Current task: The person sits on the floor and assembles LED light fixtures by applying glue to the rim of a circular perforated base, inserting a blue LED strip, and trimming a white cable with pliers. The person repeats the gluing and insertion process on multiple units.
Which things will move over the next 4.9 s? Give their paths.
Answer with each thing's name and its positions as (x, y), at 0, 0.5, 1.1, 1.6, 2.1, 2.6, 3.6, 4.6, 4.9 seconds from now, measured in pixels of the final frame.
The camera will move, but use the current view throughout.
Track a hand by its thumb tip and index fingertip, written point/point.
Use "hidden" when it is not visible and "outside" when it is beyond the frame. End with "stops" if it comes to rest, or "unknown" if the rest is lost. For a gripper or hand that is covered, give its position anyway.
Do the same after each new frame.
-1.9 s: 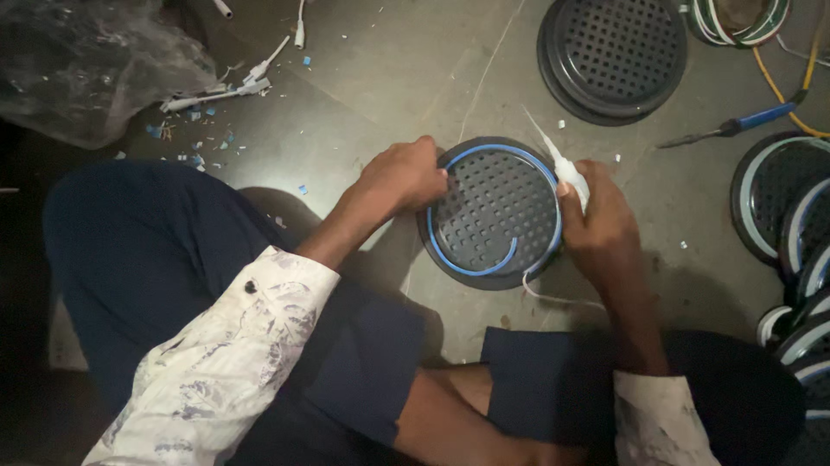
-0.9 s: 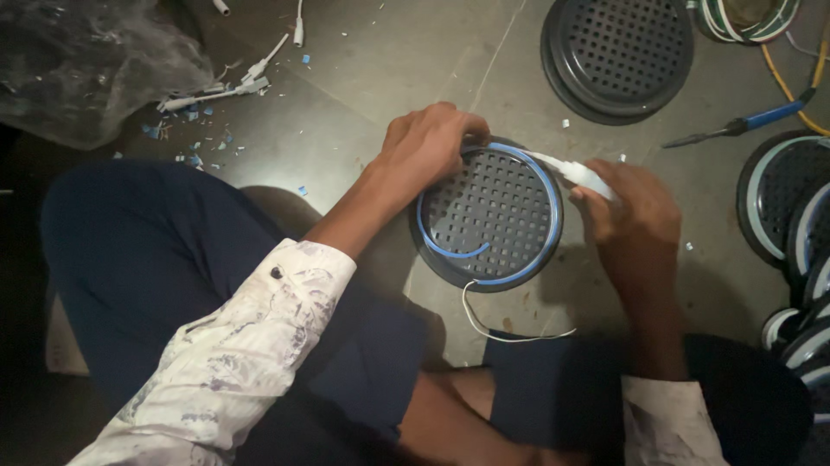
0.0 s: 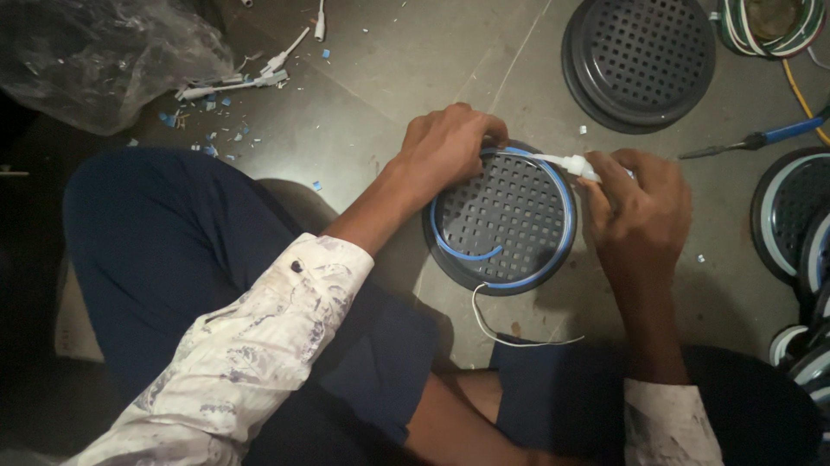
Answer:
white glue bottle with long nozzle: (586, 168) (616, 184) (607, 185) (588, 206) (605, 190) (599, 182) (608, 181) (589, 188) (595, 208)
left hand: (472, 161)/(501, 136) (473, 160)/(502, 138) (471, 163)/(498, 136) (462, 140)/(450, 131) (470, 155)/(489, 140) (471, 147)/(488, 141) (469, 154)/(489, 141) (468, 170)/(448, 158) (473, 148)/(468, 136)
right hand: (590, 185)/(599, 165) (611, 201)/(628, 180) (597, 187)/(609, 176) (579, 205)/(596, 198) (593, 195)/(611, 186) (591, 196)/(605, 171) (602, 192)/(618, 173) (582, 190)/(595, 179) (592, 214)/(610, 198)

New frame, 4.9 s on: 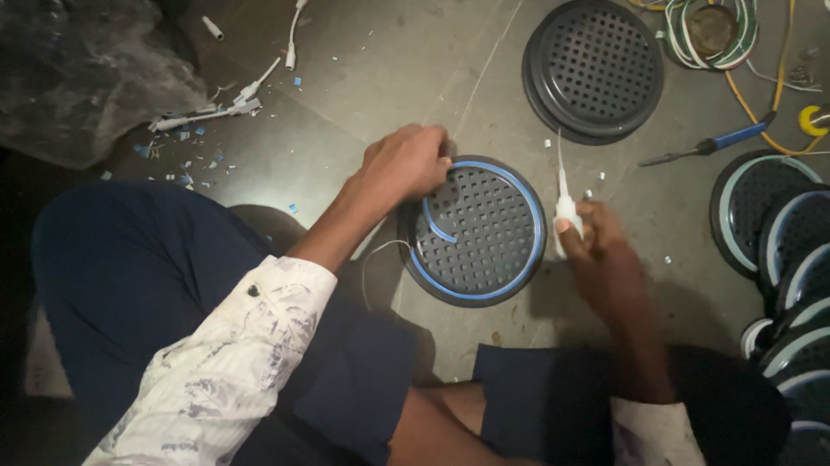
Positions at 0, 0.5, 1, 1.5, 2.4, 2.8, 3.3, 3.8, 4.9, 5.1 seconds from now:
white glue bottle with long nozzle: (567, 217) (570, 202) (560, 185) (558, 181) (603, 183) (594, 188) stops
left hand: (446, 164)/(441, 152) (442, 176)/(464, 155) (439, 171)/(464, 157) (444, 168)/(463, 158) (442, 178)/(465, 160) (442, 178)/(464, 158) (450, 172)/(469, 154) (451, 171)/(475, 157) (430, 191)/(461, 157) (434, 179)/(448, 153)
right hand: (564, 223)/(580, 207) (559, 207)/(571, 190) (557, 196)/(567, 174) (558, 194)/(567, 176) (595, 191)/(613, 178) (583, 193)/(605, 185) (568, 232)/(580, 237) (533, 244)/(550, 259) (528, 215)/(516, 190) (524, 212)/(515, 188)

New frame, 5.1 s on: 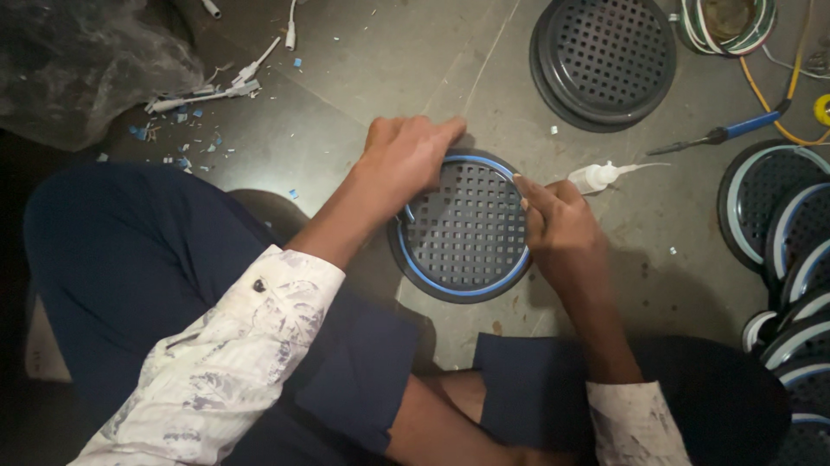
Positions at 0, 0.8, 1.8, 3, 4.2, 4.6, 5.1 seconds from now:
blue LED strip with white lead: (472, 158) (473, 154) (472, 158) (475, 154) (509, 152) (503, 150) (506, 134)
left hand: (434, 167)/(449, 140) (408, 184)/(411, 172) (416, 170)/(415, 154) (419, 170)/(435, 171) (465, 188)/(473, 178) (465, 199)/(468, 188) (473, 186)/(479, 177)
right hand: (527, 202)/(518, 177) (532, 217)/(549, 180) (527, 237)/(554, 252) (526, 239)/(551, 249) (791, 56)/(787, 73) outside outside

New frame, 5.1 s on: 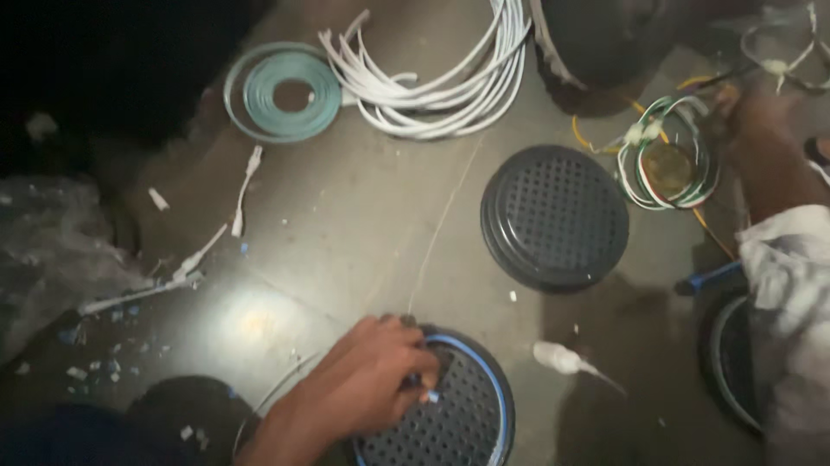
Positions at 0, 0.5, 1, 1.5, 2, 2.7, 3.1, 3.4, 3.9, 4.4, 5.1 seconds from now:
blue LED strip with white lead: (447, 340) (467, 362) (463, 360) (464, 364) (459, 359) (457, 363) (459, 364) (454, 363) (454, 372) (452, 378) (448, 384)
black cutting pliers with red handles: (720, 80) outside hidden (466, 440) (449, 434) (443, 438) (443, 440) (441, 438) (432, 451) stops
left hand: (417, 401)/(422, 393) (441, 368)/(448, 354) (446, 355)/(447, 337) (453, 353)/(446, 349) (450, 357)/(446, 358) (445, 364)/(450, 364) (446, 368)/(450, 366) (445, 367)/(450, 366) (445, 375)/(445, 374) (443, 382)/(443, 383) (438, 389)/(443, 391)
right hand: (734, 98)/(758, 112) outside outside (482, 403)/(489, 394) (469, 401)/(472, 365) (467, 410)/(474, 369) (462, 402)/(472, 394) (457, 394)/(473, 393) (452, 406)/(474, 392) (452, 405)/(465, 395) (456, 408)/(467, 401)

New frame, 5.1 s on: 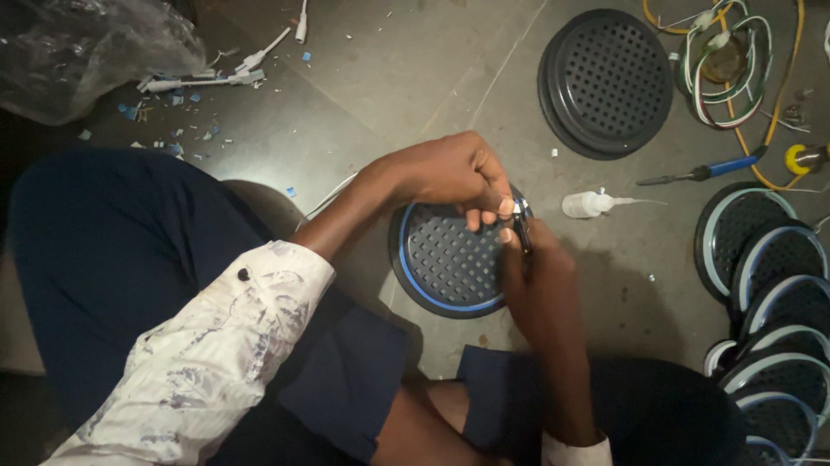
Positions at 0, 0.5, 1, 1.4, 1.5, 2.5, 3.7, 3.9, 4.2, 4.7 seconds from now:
right hand: (509, 236)/(516, 235) (507, 231)/(525, 248) (501, 238)/(518, 220) (499, 238)/(519, 250) (497, 240)/(516, 244) (502, 235)/(517, 244) (508, 241)/(511, 246) (507, 237)/(512, 236) (508, 239)/(514, 240) (514, 237)/(525, 256)

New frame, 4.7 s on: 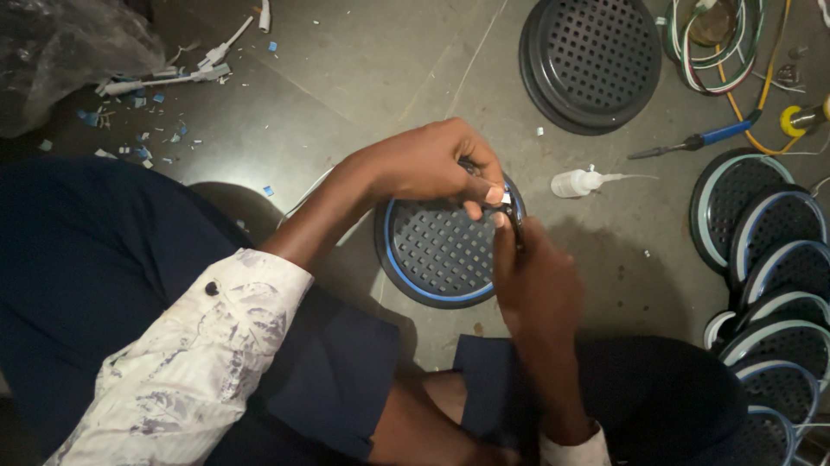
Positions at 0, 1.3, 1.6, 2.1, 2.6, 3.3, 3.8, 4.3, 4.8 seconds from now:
blue LED strip with white lead: (504, 198) (506, 195) (505, 197) (500, 204) (501, 206) (492, 217) stops
black cutting pliers with red handles: (515, 227) (519, 222) (545, 218) (534, 226) (527, 233) (533, 211) (537, 218) (522, 214) (540, 213)
left hand: (498, 199)/(495, 207) (500, 199)/(498, 204) (498, 199)/(499, 205) (494, 208)/(495, 213) (494, 209)/(497, 215) (484, 220)/(485, 224) (483, 216)/(482, 220) stops
right hand: (502, 223)/(515, 242) (503, 225)/(499, 238) (518, 219)/(520, 213) (508, 219)/(516, 204) (508, 220)/(519, 209) (505, 223)/(502, 221) (502, 227)/(498, 221) (497, 228)/(502, 224) (511, 219)/(497, 218)

